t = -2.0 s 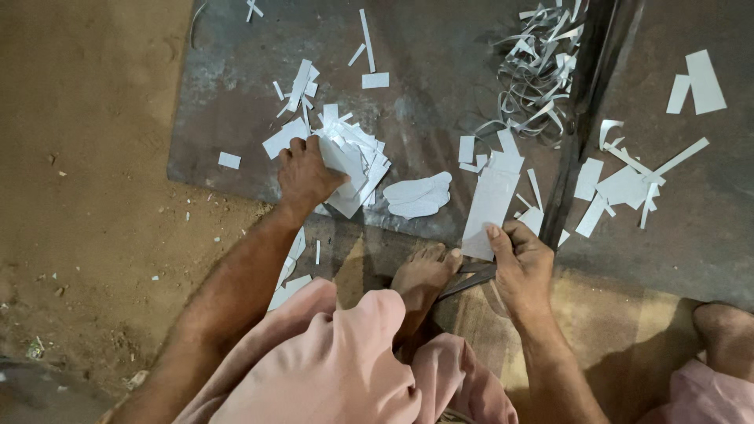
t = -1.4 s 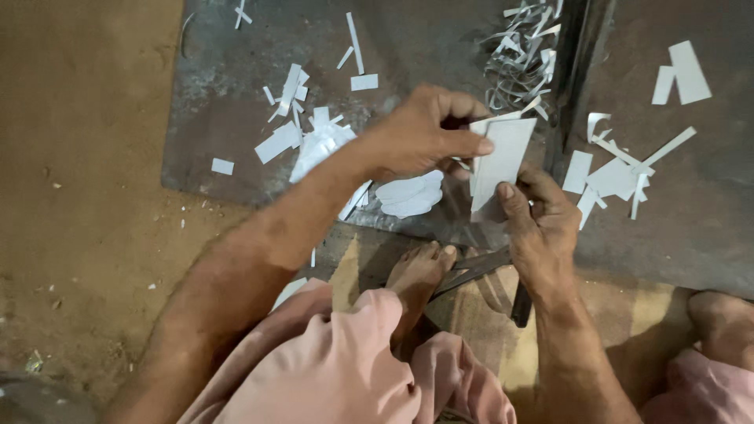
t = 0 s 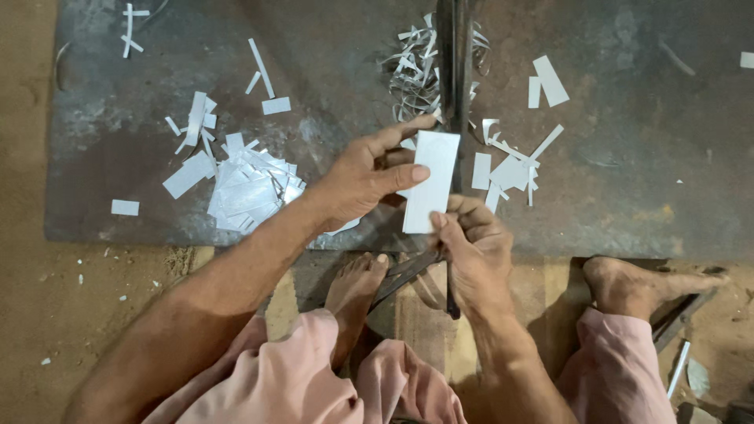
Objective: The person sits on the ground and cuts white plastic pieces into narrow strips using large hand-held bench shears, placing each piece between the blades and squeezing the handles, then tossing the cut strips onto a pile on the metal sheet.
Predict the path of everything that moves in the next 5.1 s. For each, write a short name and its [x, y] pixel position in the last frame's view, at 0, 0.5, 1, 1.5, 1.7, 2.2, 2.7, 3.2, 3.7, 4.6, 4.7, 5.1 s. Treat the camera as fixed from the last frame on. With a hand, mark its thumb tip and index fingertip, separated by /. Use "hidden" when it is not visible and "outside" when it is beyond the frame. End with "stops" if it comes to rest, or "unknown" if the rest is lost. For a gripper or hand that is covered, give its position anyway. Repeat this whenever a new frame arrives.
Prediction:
large iron bench shears: [455, 130] [455, 130] [455, 130] [460, 156] [458, 157] [461, 156] [459, 155] [456, 150] [456, 155] [459, 153] [458, 152] [457, 147]
narrow white sheet piece: [431, 181] [429, 179] [420, 128] [414, 28] [429, 52] [428, 55] [429, 54] [430, 56] [432, 54] [433, 96] stops
left hand: [421, 176]/[428, 128] [413, 187]/[411, 132] [412, 136]/[419, 103] [407, 39]/[406, 20] [423, 63]/[426, 45] [421, 66]/[422, 42] [424, 62]/[427, 40] [425, 65]/[427, 46] [432, 38]/[436, 36] [440, 80]/[441, 84] stops
right hand: [435, 217]/[439, 204] [429, 227]/[452, 178] [448, 229]/[468, 195] [456, 313]/[471, 331] [459, 314]/[471, 340] [457, 306]/[456, 325] [450, 296]/[463, 277] [442, 285]/[447, 283] [445, 278]/[451, 283] [454, 288]/[451, 314] [453, 285]/[453, 310] [448, 277]/[447, 299]

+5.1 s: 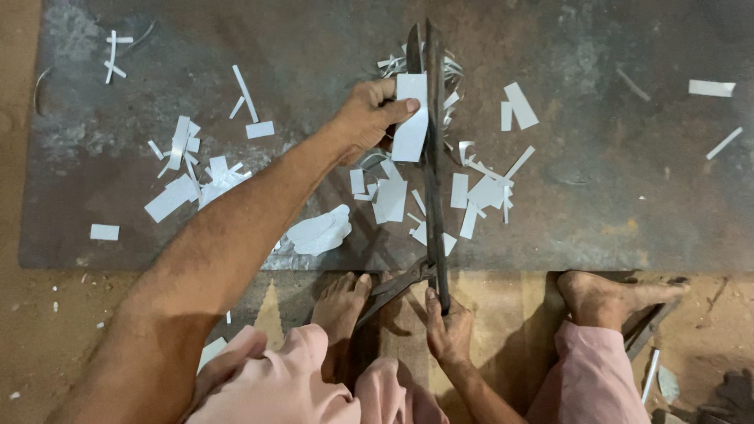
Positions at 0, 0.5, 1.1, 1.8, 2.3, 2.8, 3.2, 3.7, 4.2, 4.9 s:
narrow white sheet piece: [410, 117] [407, 100] [415, 131] [415, 135] [408, 131] [401, 119] [399, 103] [390, 87] [393, 118] [404, 96]
left hand: [415, 102]/[419, 104] [412, 105]/[405, 103] [422, 131]/[422, 139] [423, 134]/[426, 142] [413, 137]/[416, 134] [412, 126]/[407, 124] [403, 111]/[388, 107] [386, 100]/[378, 98] [397, 123]/[404, 124] [407, 102]/[413, 105]
right hand: [431, 293]/[431, 314] [431, 287]/[432, 298] [449, 288]/[453, 316] [441, 289]/[441, 310] [431, 289]/[441, 284] [432, 292]/[436, 287] [430, 288]/[434, 293] [429, 283]/[433, 285] [441, 333]/[449, 348] [436, 318]/[447, 303]

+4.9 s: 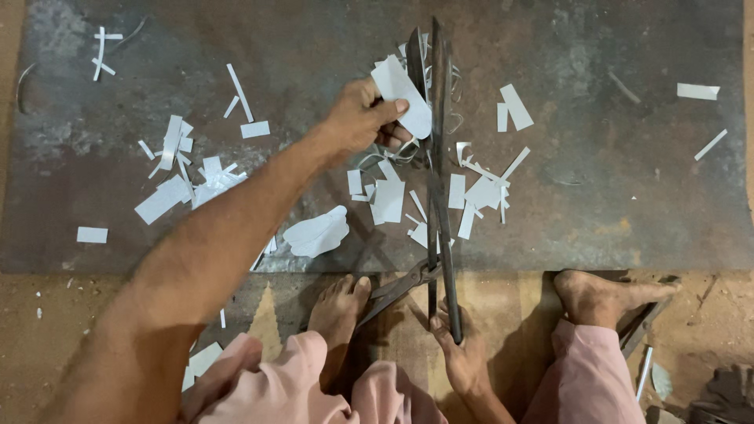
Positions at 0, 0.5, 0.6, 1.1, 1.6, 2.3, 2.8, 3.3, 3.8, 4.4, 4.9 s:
narrow white sheet piece: [402, 97] [414, 89] [413, 90] [415, 89] [418, 124] [417, 126] [414, 127] [418, 109] [417, 138] [416, 133] [409, 120]
left hand: [405, 102]/[411, 105] [415, 93]/[420, 96] [414, 93]/[418, 94] [417, 94]/[420, 94] [419, 112]/[422, 121] [421, 115]/[419, 123] [417, 120]/[414, 128] [427, 114]/[416, 118] [426, 149]/[423, 156] [419, 146]/[411, 142] [406, 135]/[392, 133]
right hand: [434, 320]/[444, 304] [431, 313]/[435, 299] [430, 313]/[437, 299] [426, 302]/[433, 298] [438, 330]/[445, 319] [434, 323]/[442, 304] [428, 308]/[435, 297] [430, 301]/[441, 289] [433, 327]/[446, 310] [433, 325]/[444, 298] [429, 322]/[438, 298]

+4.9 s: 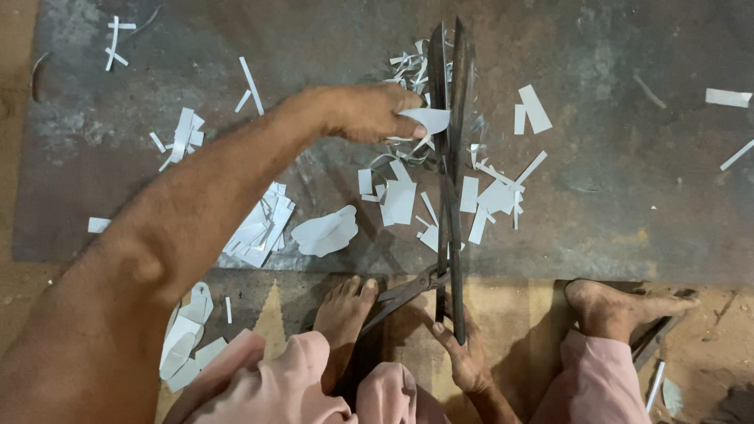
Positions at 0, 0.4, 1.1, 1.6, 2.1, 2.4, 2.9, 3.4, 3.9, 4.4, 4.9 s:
large iron bench shears: [449, 180] [448, 180] [448, 186] [444, 164] [455, 168] [453, 169] [454, 168] [451, 167] stops
narrow white sheet piece: [424, 120] [419, 96] [419, 119] [341, 185] [320, 225] [320, 225] hidden hidden hidden hidden hidden
stack of oval white cut pieces: [325, 231] [325, 231] [325, 231] [325, 231] [325, 231] [325, 231] [337, 236] [338, 247] [343, 251] [335, 253] [348, 254]
left hand: [420, 136]/[405, 133] [415, 104]/[400, 87] [420, 124]/[415, 113] [338, 181]/[333, 180] [278, 216]/[269, 193] [238, 221]/[236, 195] [336, 247]/[332, 213] [347, 245]/[335, 218] [341, 249]/[333, 210] [304, 234]/[309, 213] [345, 245]/[344, 224]
right hand: [435, 325]/[444, 300] [434, 320]/[445, 300] [447, 345]/[448, 362] [434, 312]/[435, 330] stops

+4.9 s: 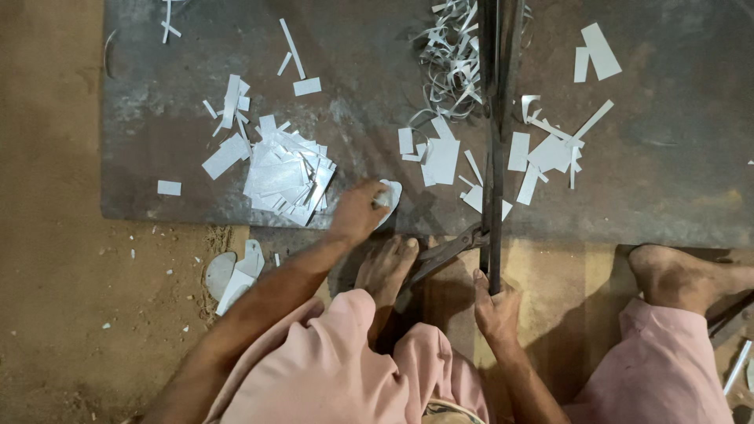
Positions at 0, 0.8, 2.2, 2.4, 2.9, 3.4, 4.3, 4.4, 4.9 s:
stack of oval white cut pieces: [384, 201] [392, 200] [402, 193] [428, 202] [431, 222] [382, 239] [170, 308] [172, 312] [171, 323]
left hand: [387, 210]/[385, 188] [388, 217]/[379, 188] [406, 196]/[407, 175] [446, 169]/[455, 203] [461, 160]/[490, 199] [431, 194]/[437, 192] [211, 278]/[190, 286] [216, 291]/[197, 291] [258, 195]/[246, 191]
right hand: [478, 273]/[481, 298] [478, 273]/[481, 296] [466, 275]/[506, 245] [418, 267]/[475, 199] [417, 250]/[462, 164] [397, 264]/[435, 172] [432, 296]/[442, 272] [431, 295]/[442, 273] [492, 290]/[502, 276]

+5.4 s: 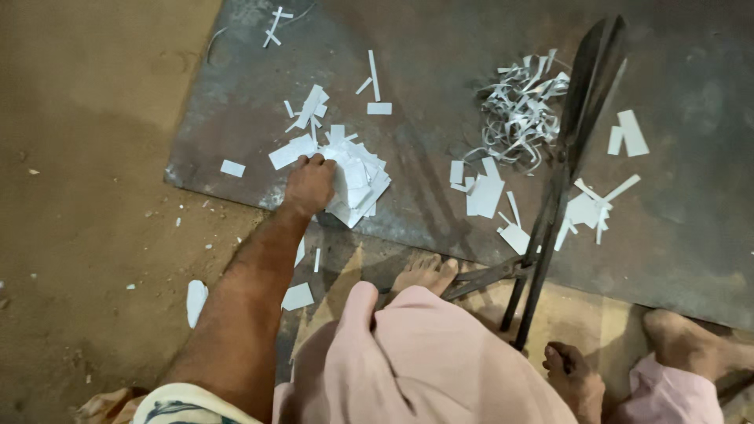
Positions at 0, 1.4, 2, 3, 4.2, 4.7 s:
large iron bench shears: [558, 183] [558, 183] [558, 183] [558, 183] [558, 183] [532, 188]
wide white rectangular sheet piece: [344, 179] [598, 229] [565, 200] [587, 207] [551, 200] [507, 77]
left hand: [327, 183]/[330, 167] [600, 201]/[645, 171] [548, 191]/[565, 154] [567, 187]/[576, 166] [551, 206]/[553, 195] [507, 85]/[505, 86]
right hand: [550, 349]/[553, 348] [614, 257]/[620, 249] [553, 243]/[598, 223] [561, 251]/[631, 226] [556, 237]/[596, 202] [486, 321]/[495, 332]

